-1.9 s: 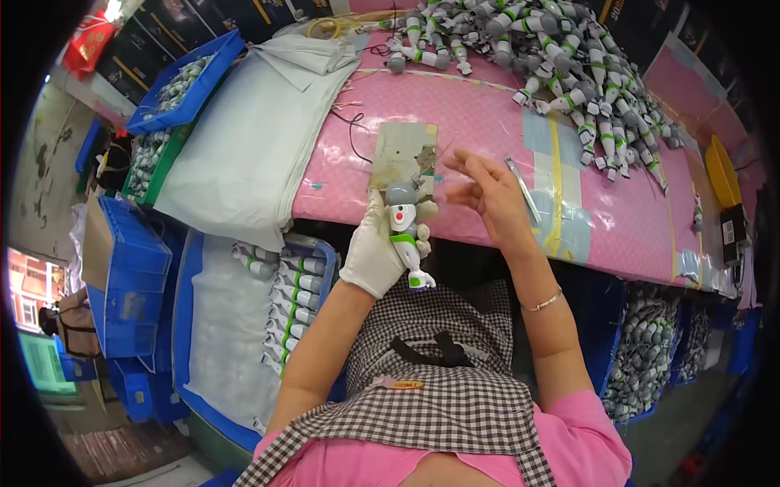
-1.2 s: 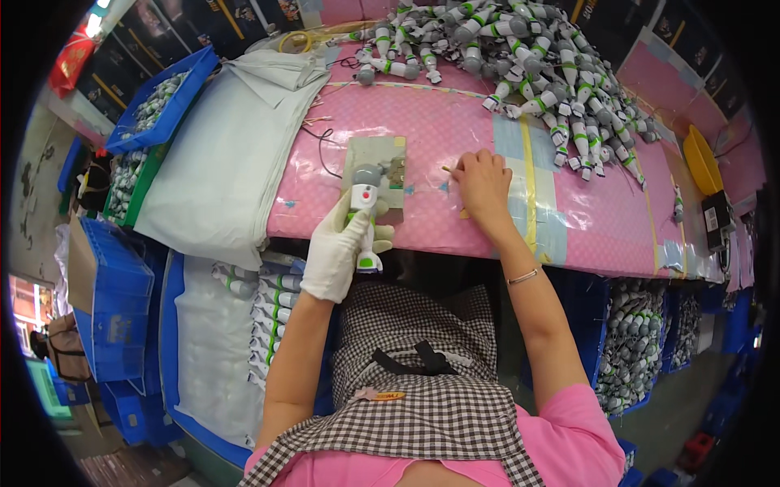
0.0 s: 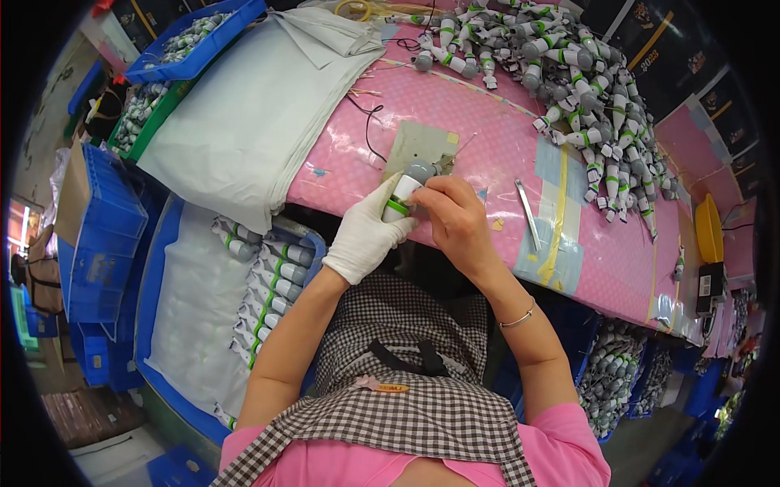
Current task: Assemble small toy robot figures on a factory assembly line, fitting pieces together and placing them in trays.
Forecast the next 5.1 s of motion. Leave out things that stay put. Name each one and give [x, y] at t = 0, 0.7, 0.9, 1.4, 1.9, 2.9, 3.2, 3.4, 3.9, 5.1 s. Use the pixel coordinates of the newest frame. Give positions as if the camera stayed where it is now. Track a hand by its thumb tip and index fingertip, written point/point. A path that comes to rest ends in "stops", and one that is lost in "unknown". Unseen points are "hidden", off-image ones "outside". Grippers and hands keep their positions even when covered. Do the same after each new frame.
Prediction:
white and green toy robot figure: [402, 200] [406, 204] [405, 203] [403, 203] [410, 231] [402, 225] [407, 231] [409, 234] [407, 213] [251, 264]
wooden cotton swab: hidden hidden hidden [430, 197] [481, 172] [459, 178] [470, 173] [474, 175] [464, 183] hidden
left hand: [413, 226]/[405, 182] [412, 226]/[400, 176] [413, 226]/[400, 175] [411, 227]/[395, 177] [424, 229]/[422, 230] [400, 191]/[415, 206] [398, 196]/[423, 208] [401, 198]/[430, 209] [422, 198]/[425, 197] [244, 236]/[257, 237]
right hand: [431, 202]/[421, 194] [425, 200]/[420, 193] [424, 203]/[419, 195] [442, 201]/[438, 191] [484, 167]/[473, 163] [461, 174]/[453, 182] [477, 169]/[463, 169] [478, 172]/[465, 172] [455, 180]/[458, 180] [501, 186]/[503, 167]

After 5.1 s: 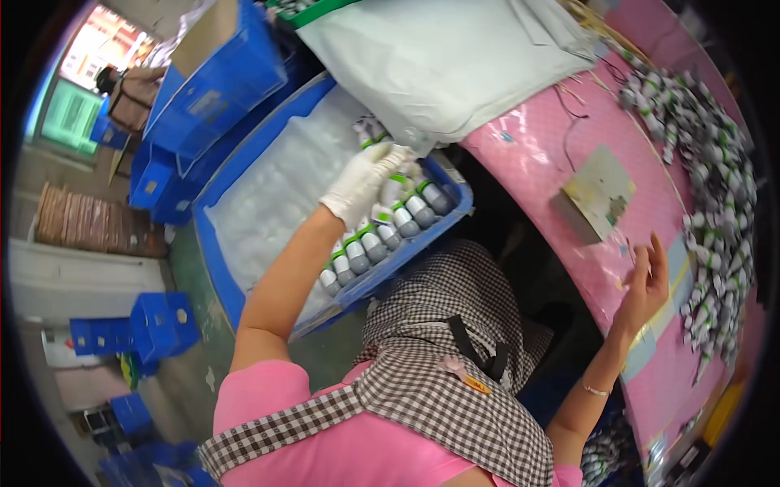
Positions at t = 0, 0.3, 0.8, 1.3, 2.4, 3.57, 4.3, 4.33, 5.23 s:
white and green toy robot figure: [392, 177] [313, 173] [324, 168] [338, 184] [606, 235] [631, 255] stops
slim metal utility knife: [645, 278] [645, 278] [645, 278] [645, 278] [630, 260] [620, 309] [611, 298] stops
left hand: [405, 146]/[412, 155] [305, 152]/[319, 155] [312, 145]/[331, 149] [328, 154]/[344, 155] [613, 217]/[617, 222] [644, 236]/[639, 255] [649, 241]/[641, 259] stops
right hand: [642, 249]/[650, 234] [626, 257]/[632, 244] [622, 258]/[626, 248] [611, 262]/[613, 254] [636, 271]/[642, 271] [613, 312]/[624, 296] [606, 300]/[617, 288] stops

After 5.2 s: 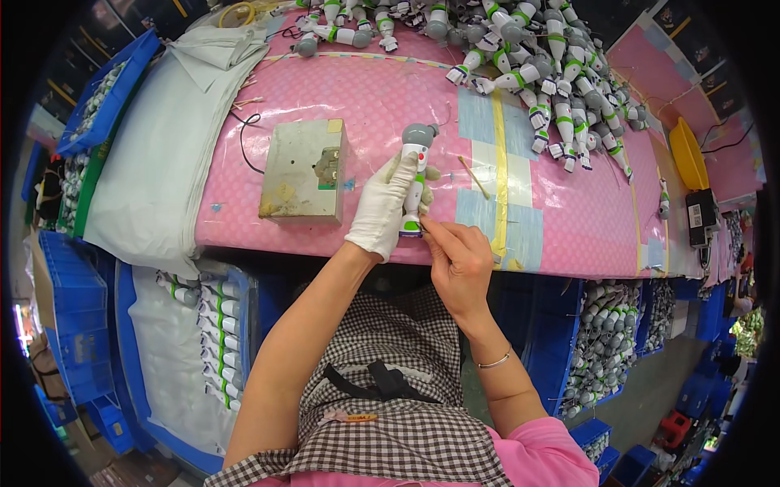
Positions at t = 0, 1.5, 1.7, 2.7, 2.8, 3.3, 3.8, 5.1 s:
white and green toy robot figure: [414, 178] [416, 178] [415, 179] [418, 179] [418, 180] [419, 179] [420, 181] [333, 243]
slim metal utility knife: [430, 234] [431, 235] [432, 236] [443, 244] [443, 244] [443, 245] [448, 245] hidden
left hand: [411, 151]/[429, 167] [413, 151]/[430, 165] [413, 152]/[432, 169] [419, 153]/[435, 168] [418, 150]/[437, 172] [418, 151]/[437, 172] [416, 152]/[437, 175] [323, 232]/[350, 201]
right hand: [429, 236]/[427, 219] [429, 237]/[428, 220] [431, 238]/[429, 221] [433, 238]/[431, 219] [432, 238]/[431, 219] [431, 238]/[431, 221] [436, 239]/[437, 222] [462, 183]/[461, 169]

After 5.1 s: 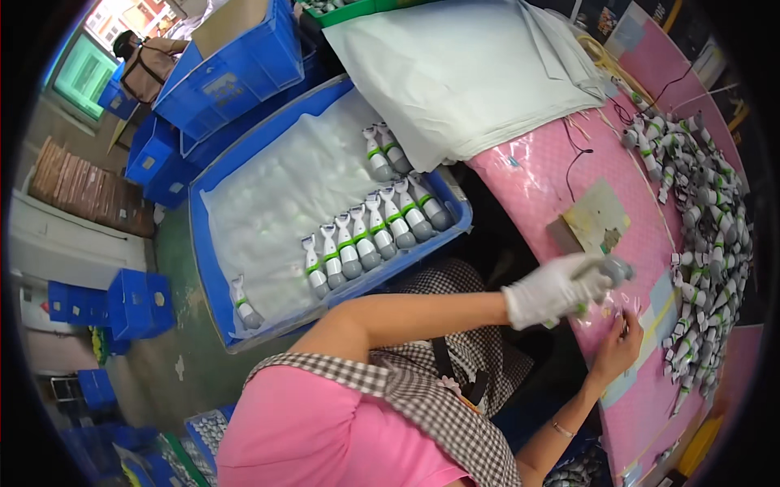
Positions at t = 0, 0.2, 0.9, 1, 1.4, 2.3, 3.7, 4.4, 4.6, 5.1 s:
white and green toy robot figure: [591, 282] [409, 180] [346, 165] [356, 163] [362, 164] stops
white and green toy robot figure: [684, 252] [684, 252] [684, 252] [684, 252] [689, 260] [598, 250] [569, 299] [568, 297] [569, 296] [603, 286]
wooden cotton swab: [637, 321] [637, 321] [637, 321] [637, 321] [637, 321] [637, 321] [587, 314] [585, 309] [585, 308] [616, 315]
left hand: [610, 277]/[609, 270] [422, 197]/[419, 170] [340, 177]/[352, 177] [345, 173]/[358, 170] [354, 158]/[366, 148] [596, 207]/[615, 223] [556, 319]/[559, 291] [556, 317]/[557, 287] [557, 316]/[559, 284] [612, 293]/[611, 274]
right hand: [625, 317]/[631, 309] [622, 286]/[630, 277] [638, 326]/[645, 319] [650, 321]/[657, 315] [662, 255]/[678, 258] [559, 309]/[579, 286] [581, 320]/[586, 314] [577, 316]/[581, 313] [580, 316]/[583, 313] [607, 326]/[613, 316]

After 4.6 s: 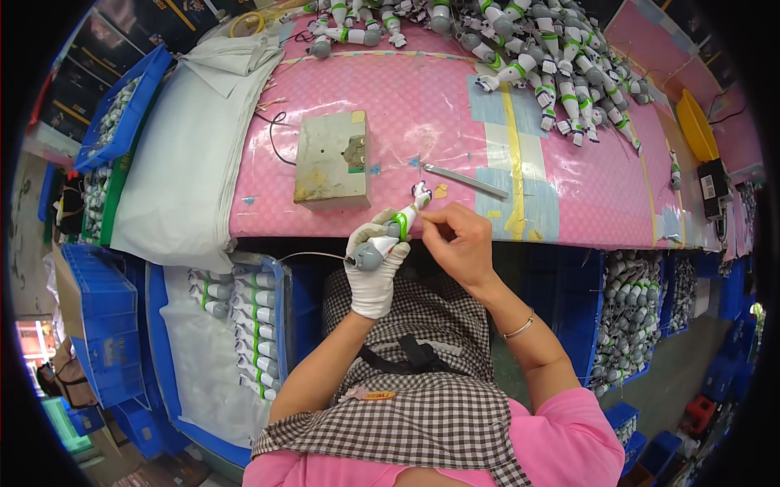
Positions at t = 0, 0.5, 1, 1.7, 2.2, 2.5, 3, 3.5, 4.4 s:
white and green toy robot figure: [394, 228] [394, 196] [428, 169] [427, 171] [425, 171] [424, 170] [423, 171] [425, 173] hidden
wooden cotton swab: [422, 214] [457, 184] [455, 221] [454, 222] stops
left hand: [408, 248]/[382, 226] [409, 190]/[400, 172] [419, 134]/[439, 138] [420, 133]/[441, 141] [410, 135]/[435, 142] stops
right hand: [428, 223]/[426, 218] [461, 198]/[457, 185] [457, 226]/[453, 216] [454, 229]/[449, 221] [455, 232]/[450, 224] stops

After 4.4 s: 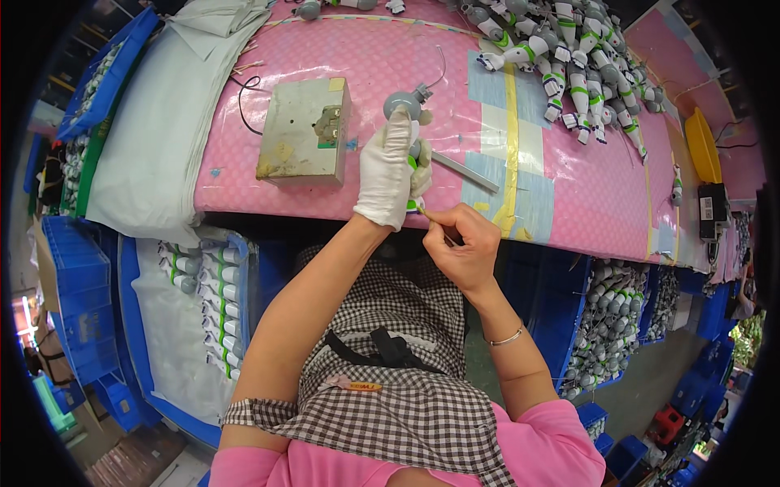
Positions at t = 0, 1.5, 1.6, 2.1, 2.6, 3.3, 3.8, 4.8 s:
white and green toy robot figure: hidden [404, 152] [406, 152] [406, 154] [405, 153] [417, 146] [421, 146] [395, 141]
wooden cotton swab: [430, 218] [432, 212] [433, 212] [433, 213] [456, 194] [436, 167] [436, 169] [503, 139]
slim metal utility knife: [462, 170] [462, 170] [462, 170] [462, 170] [462, 170] [462, 170] [462, 170] [444, 158]
right hand: [435, 221]/[434, 215] [436, 217]/[435, 211] [436, 217]/[435, 212] [435, 218]/[436, 214] [454, 205]/[449, 198] [448, 177]/[440, 168] [450, 176]/[442, 168] [446, 163]/[452, 152]

